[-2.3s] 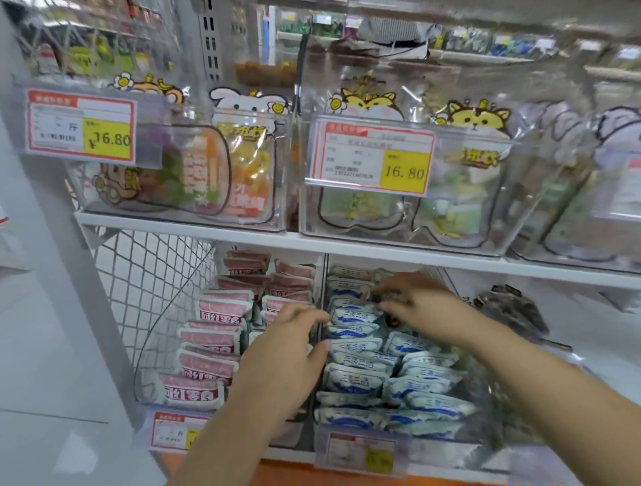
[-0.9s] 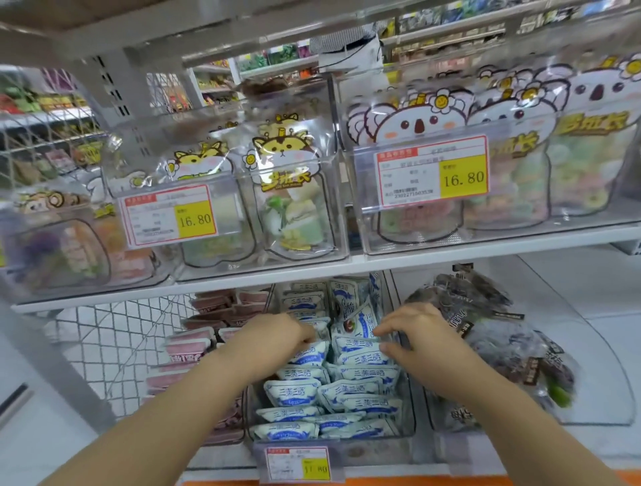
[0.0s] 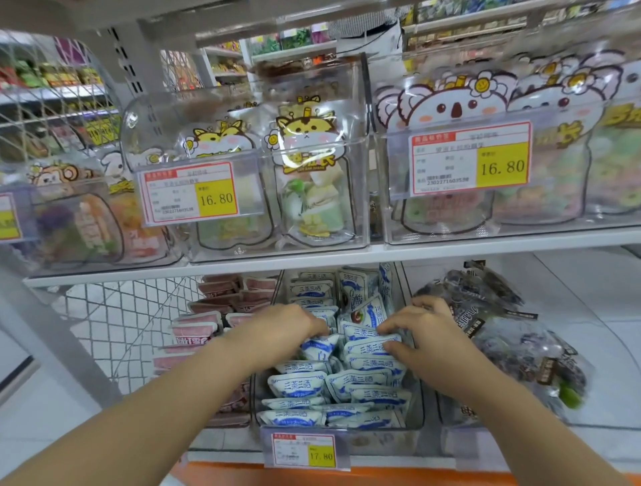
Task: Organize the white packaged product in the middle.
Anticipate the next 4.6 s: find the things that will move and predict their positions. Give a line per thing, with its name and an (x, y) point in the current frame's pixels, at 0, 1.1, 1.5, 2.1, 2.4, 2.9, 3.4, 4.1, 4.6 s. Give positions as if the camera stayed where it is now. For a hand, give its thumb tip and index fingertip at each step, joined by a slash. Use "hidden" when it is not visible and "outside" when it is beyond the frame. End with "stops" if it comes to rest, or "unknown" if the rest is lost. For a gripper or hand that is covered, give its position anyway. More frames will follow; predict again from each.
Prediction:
white and blue snack packet: (366, 315) (378, 313) (368, 294) (439, 297) (450, 298) (431, 301) (360, 326) (362, 339) (362, 339)
left hand: (294, 329)/(330, 320) (367, 305)/(391, 284) (349, 277)/(352, 273) (365, 290)/(370, 281) (399, 313)/(382, 325) (345, 302)/(348, 300) (323, 301)/(333, 302) (353, 312)/(357, 316) (345, 283)/(360, 280)
right hand: (377, 332)/(370, 314) (415, 300)/(401, 292) (395, 303)/(392, 279) (441, 284)/(446, 289) (457, 288)/(456, 285) (433, 281)/(446, 288) (368, 324)/(362, 302) (379, 324)/(401, 337) (376, 334)/(368, 325)

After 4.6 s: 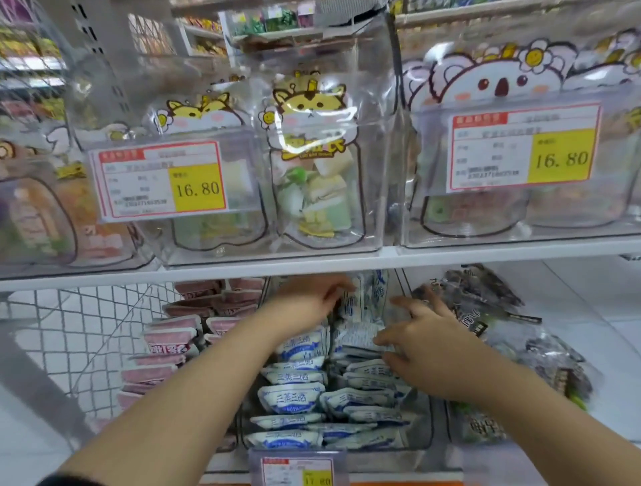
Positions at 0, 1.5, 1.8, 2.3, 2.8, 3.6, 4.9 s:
stack of white and blue snack packets: hidden (215, 327) (219, 322) (217, 326) (233, 320) (218, 334) (200, 318)
white and blue snack packet: hidden hidden hidden hidden (333, 281) (273, 347) (359, 333)
left hand: (340, 285)/(356, 281) (177, 308)/(186, 320) (180, 302)/(192, 309) (184, 303)/(192, 311) (213, 316)/(224, 312) (220, 326)/(238, 320) (208, 314)/(204, 299)
right hand: (376, 343)/(365, 332) (332, 317)/(332, 308) (339, 346)/(336, 301) (340, 342)/(346, 304) (324, 274)/(333, 273) (295, 337)/(300, 328) (332, 310)/(348, 330)

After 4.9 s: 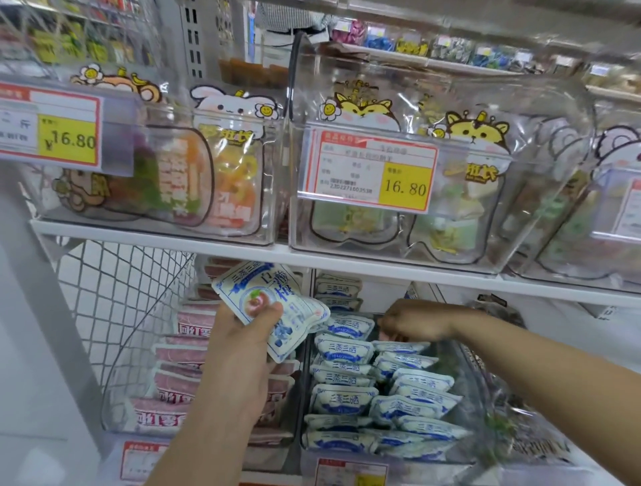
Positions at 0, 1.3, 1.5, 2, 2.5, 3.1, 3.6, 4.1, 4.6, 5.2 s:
stack of white and blue snack packets: (270, 306) (281, 312) (281, 314) (278, 311) (280, 311) (275, 311) (296, 320) (341, 344) (378, 357) (296, 312)
white and blue snack packet: (401, 346) (395, 347) (398, 345) (392, 345) (386, 346) (393, 344) (408, 350) hidden hidden hidden
white and blue snack packet: hidden hidden hidden hidden hidden hidden (402, 328) (481, 364) (410, 341) hidden
left hand: (282, 304)/(275, 288) (294, 313)/(287, 293) (294, 315)/(289, 292) (290, 310)/(285, 289) (292, 308)/(287, 292) (287, 312)/(280, 292) (311, 321)/(301, 299) (357, 333)/(339, 304) (357, 324)/(363, 323) (317, 302)/(294, 283)
right hand: (374, 319)/(386, 341) (389, 329)/(389, 338) (374, 338)/(371, 316) (352, 344)/(356, 316) (346, 346)/(355, 321) (358, 338)/(394, 334) (429, 331)/(427, 331) (513, 345)/(528, 341) (446, 362)/(452, 357) (411, 300)/(404, 284)

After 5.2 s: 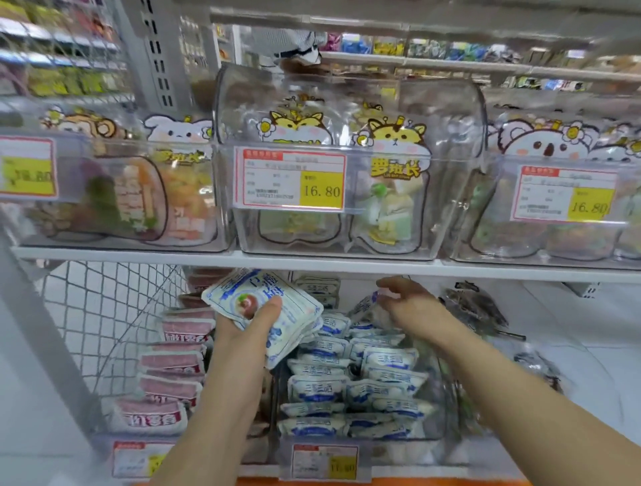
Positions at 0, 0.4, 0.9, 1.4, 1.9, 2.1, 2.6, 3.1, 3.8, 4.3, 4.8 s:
stack of white and blue snack packets: (265, 311) (270, 321) (278, 337) (273, 350) (288, 352) (280, 340) (235, 320) (249, 317) (245, 318) (246, 318) (254, 319)
white and blue snack packet: (369, 307) (366, 306) (402, 337) (351, 337) (313, 336) (300, 330) (251, 307) (263, 308) (261, 308) (260, 309) (270, 311)
right hand: (378, 292)/(374, 278) (366, 292)/(368, 293) (423, 322)/(427, 313) (354, 363)/(358, 325) (314, 367)/(330, 334) (334, 329)/(332, 311) (349, 298)/(359, 301) (366, 300)/(357, 288) (367, 314)/(366, 309) (368, 274)/(367, 289) (365, 280)/(367, 288)

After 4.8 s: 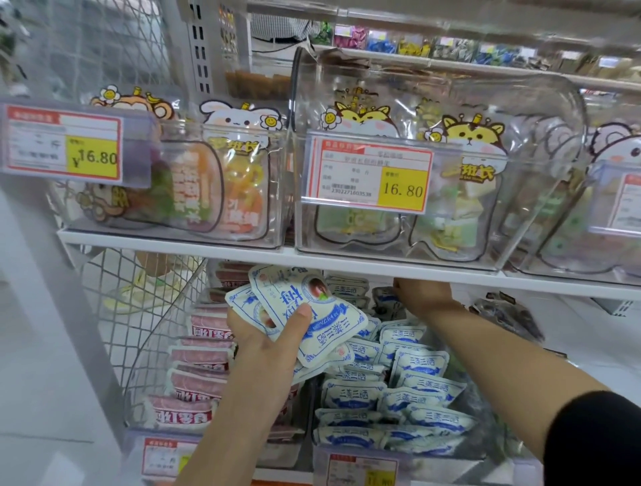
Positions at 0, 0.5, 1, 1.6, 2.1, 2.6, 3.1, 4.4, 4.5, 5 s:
stack of white and blue snack packets: (295, 321) (351, 354) (307, 338) (308, 334) (420, 393) (507, 353) (539, 348) (528, 343) (527, 344) (522, 343)
white and blue snack packet: (307, 313) (367, 351) hidden hidden hidden hidden hidden hidden hidden hidden
white and blue snack packet: (387, 299) (404, 308) (419, 295) (391, 299) (391, 299) (391, 299) (391, 299) hidden hidden hidden
left hand: (308, 302)/(263, 296) (373, 351)/(320, 310) (318, 314)/(282, 307) (317, 313)/(285, 305) (422, 357)/(415, 331) (462, 412)/(457, 382) (427, 385)/(428, 375) (399, 321)/(392, 299) (416, 311)/(403, 293) (421, 377)/(421, 347)
right hand: (394, 284)/(396, 293) (383, 342)/(379, 356) (429, 303)/(440, 308) (398, 288)/(392, 281) (433, 397)/(410, 354) (525, 343)/(479, 331) (549, 334)/(515, 329) (548, 327)/(509, 319) (544, 326)/(510, 322) (538, 326)/(503, 329)

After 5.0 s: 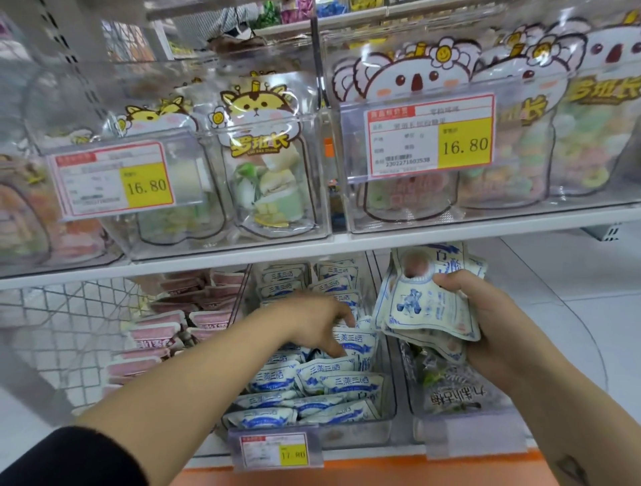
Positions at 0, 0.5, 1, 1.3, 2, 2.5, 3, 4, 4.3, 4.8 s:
stack of white and blue snack packets: (429, 299) (432, 296) (362, 300) (334, 312) (334, 320) (345, 320) (345, 322) (338, 314) stops
left hand: (346, 350)/(354, 319) (348, 321)/(350, 286) (334, 294)/(327, 305) (310, 285)/(316, 280) (316, 351)/(360, 338) (351, 317)/(357, 290) (340, 346)/(343, 342) (352, 285)/(355, 294) (349, 291)/(361, 286) (351, 282)/(345, 259)
right hand: (429, 280)/(413, 287) (432, 279)/(414, 282) (354, 288)/(356, 280) (326, 316)/(342, 274) (351, 348)/(347, 343) (345, 342)/(342, 338) (364, 348)/(352, 346) (361, 306)/(354, 299) (363, 307)/(354, 299) (364, 300)/(357, 292)

